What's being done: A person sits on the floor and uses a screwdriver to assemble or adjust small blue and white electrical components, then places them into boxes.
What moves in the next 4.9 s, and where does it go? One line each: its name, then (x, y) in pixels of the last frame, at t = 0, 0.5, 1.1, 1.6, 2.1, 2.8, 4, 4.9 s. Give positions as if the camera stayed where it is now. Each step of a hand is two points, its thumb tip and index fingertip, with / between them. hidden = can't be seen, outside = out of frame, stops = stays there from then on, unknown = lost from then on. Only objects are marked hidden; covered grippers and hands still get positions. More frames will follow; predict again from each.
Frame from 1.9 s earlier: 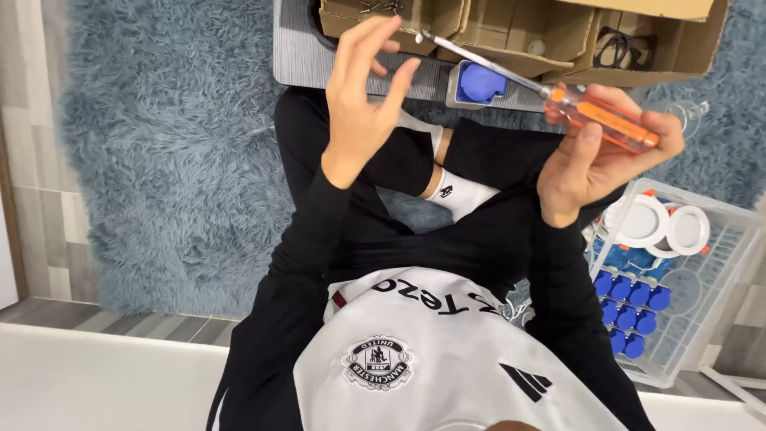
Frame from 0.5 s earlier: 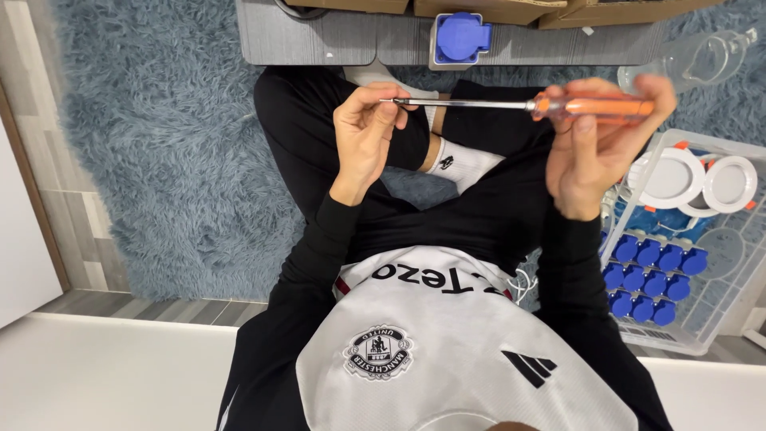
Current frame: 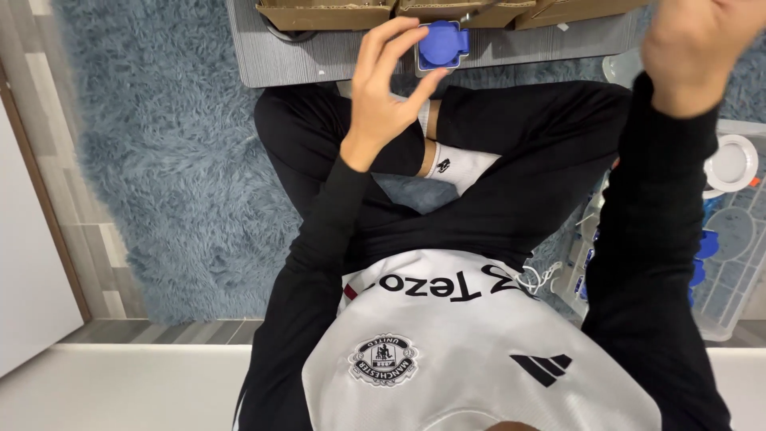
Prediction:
orange-handled screwdriver: (488, 6) outside outside outside outside outside outside outside
blue and white socket: (440, 46) (454, 39) stops
small metal screw: (462, 20) (478, 13) (474, 9) hidden hidden hidden hidden hidden
left hand: (445, 70)/(426, 30) (469, 63)/(450, 17) stops
right hand: outside/(680, 6) outside outside outside outside outside outside outside

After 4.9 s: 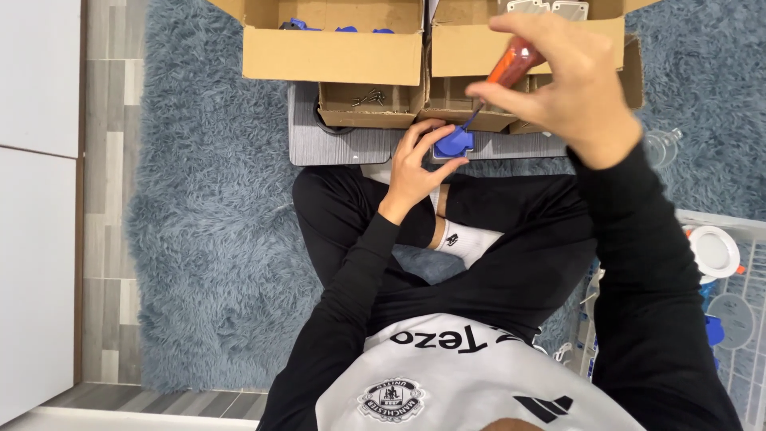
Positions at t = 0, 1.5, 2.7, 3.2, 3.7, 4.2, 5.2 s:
orange-handled screwdriver: (497, 81) (453, 82) (513, 144) (509, 187) (516, 196) (503, 203) (524, 203)
blue and white socket: (452, 142) (461, 145) (434, 126) stops
small metal screw: hidden hidden (399, 137) (408, 178) (416, 186) (407, 187) (423, 214)
left hand: (466, 161)/(453, 129) (472, 163)/(457, 128) (391, 163)/(378, 130) (407, 183)/(404, 170) (404, 183)/(407, 176) (399, 184)/(401, 181) (404, 295)/(398, 285)
right hand: (473, 83)/(495, 27) (471, 88)/(495, 67) (554, 148)/(596, 134) (550, 190)/(581, 180) (557, 201)/(590, 190) (532, 211)/(570, 205) (567, 205)/(602, 179)

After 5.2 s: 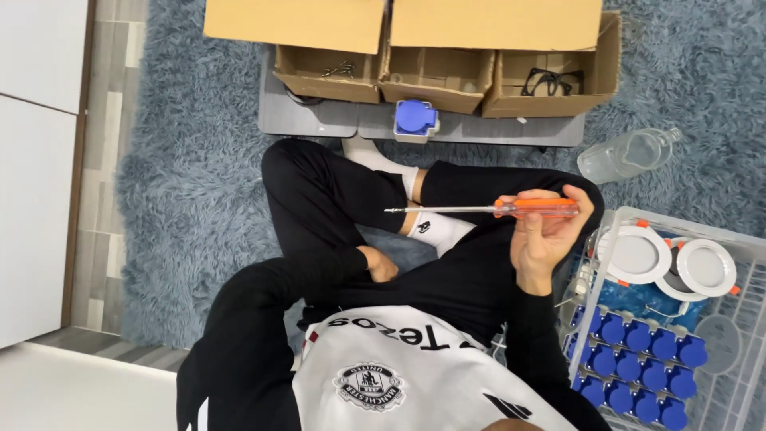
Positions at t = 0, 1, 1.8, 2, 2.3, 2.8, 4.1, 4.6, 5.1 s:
orange-handled screwdriver: (493, 208) (528, 213) (545, 180) (517, 152) (453, 108) (408, 104) (414, 113) (407, 112) (400, 110)
blue and white socket: (415, 120) (415, 120) (415, 120) (415, 120) (394, 124) (392, 127) stops
small metal screw: (391, 210) (430, 215) (433, 187) (417, 159) (384, 124) (371, 119) hidden hidden hidden
left hand: (388, 290)/(386, 280) (391, 276)/(386, 272) (412, 237)/(409, 233) (390, 179)/(382, 167) (418, 152)/(402, 121) stops
right hand: (534, 214)/(574, 191) (572, 214)/(598, 195) (585, 184)/(647, 158) (561, 155)/(601, 134) (477, 112)/(515, 69) (425, 116)/(421, 65) (400, 109)/(417, 65) (401, 120)/(398, 71) (427, 134)/(387, 49)

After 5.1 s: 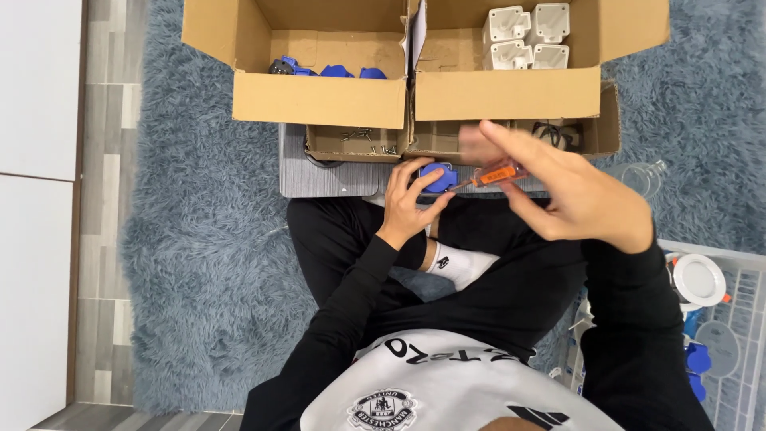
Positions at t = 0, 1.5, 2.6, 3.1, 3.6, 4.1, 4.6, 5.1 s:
orange-handled screwdriver: (486, 177) (481, 180) (490, 184) (458, 151) (431, 152) (482, 158) (494, 161) (501, 169)
small metal screw: hidden hidden hidden hidden hidden (384, 148) (388, 152) (395, 164)
left hand: (451, 193)/(441, 171) (452, 194)/(442, 170) (460, 197)/(449, 174) (462, 196)/(451, 174) (460, 197)/(453, 176) (432, 194)/(418, 176) (382, 158)/(384, 137) (390, 167)/(396, 157)
right hand: (507, 196)/(481, 124) (472, 182)/(468, 140) (481, 193)/(509, 156) (476, 155)/(504, 144) (433, 160)/(455, 148) (515, 161)/(551, 151) (540, 163)/(570, 155) (549, 173)/(583, 159)

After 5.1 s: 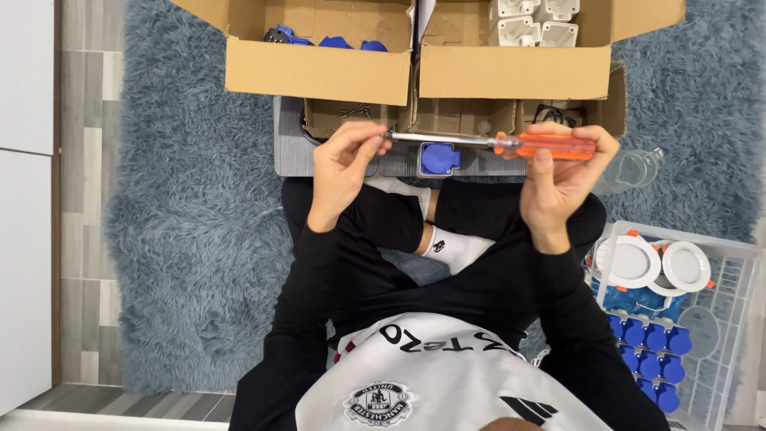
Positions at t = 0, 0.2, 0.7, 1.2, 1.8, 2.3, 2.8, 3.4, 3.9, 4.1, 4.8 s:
orange-handled screwdriver: (497, 142) (500, 164) (503, 194) (458, 207) (376, 179) (403, 149) (441, 147) (445, 147) (444, 149) (440, 127) (452, 149)
small metal screw: (385, 134) (392, 163) (401, 197) (408, 192) (420, 183) (434, 164) (446, 165) (453, 170) (448, 175) hidden hidden
left hand: (379, 138)/(387, 127) (386, 170)/(392, 160) (395, 205)/(397, 195) (441, 226)/(440, 188) (396, 189)/(355, 158) (414, 157)/(381, 119) (446, 156)/(448, 130) (430, 138)/(443, 131) (437, 140)/(441, 132) (452, 137)/(445, 109) (451, 135)/(473, 104)
right hand: (545, 147)/(582, 134) (541, 170)/(588, 151) (539, 208)/(581, 184) (448, 217)/(469, 175) (441, 180)/(462, 147) (435, 179)/(455, 152) (435, 176)/(456, 151) (434, 172)/(457, 148) stops

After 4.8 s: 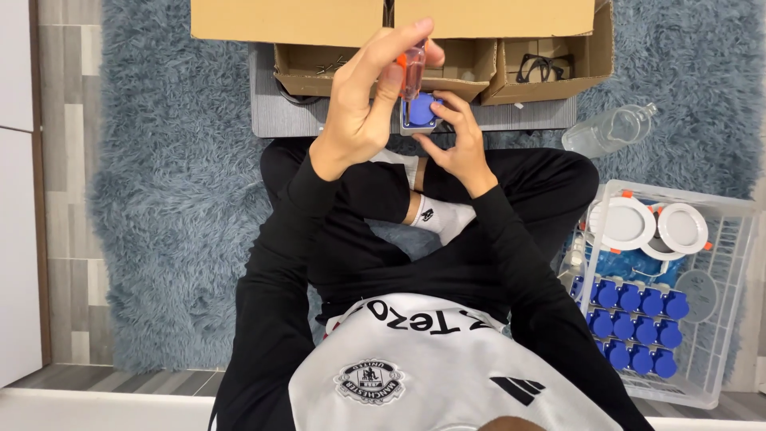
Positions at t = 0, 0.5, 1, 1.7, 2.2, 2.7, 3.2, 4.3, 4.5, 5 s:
left hand: (410, 68)/(426, 27) (430, 86)/(428, 33) (423, 71)/(422, 25) (438, 82)/(426, 32) (430, 78)/(428, 33) (416, 71)/(429, 33) (431, 89)/(431, 39) (420, 82)/(430, 39) (437, 97)/(429, 45) (409, 72)/(422, 36)

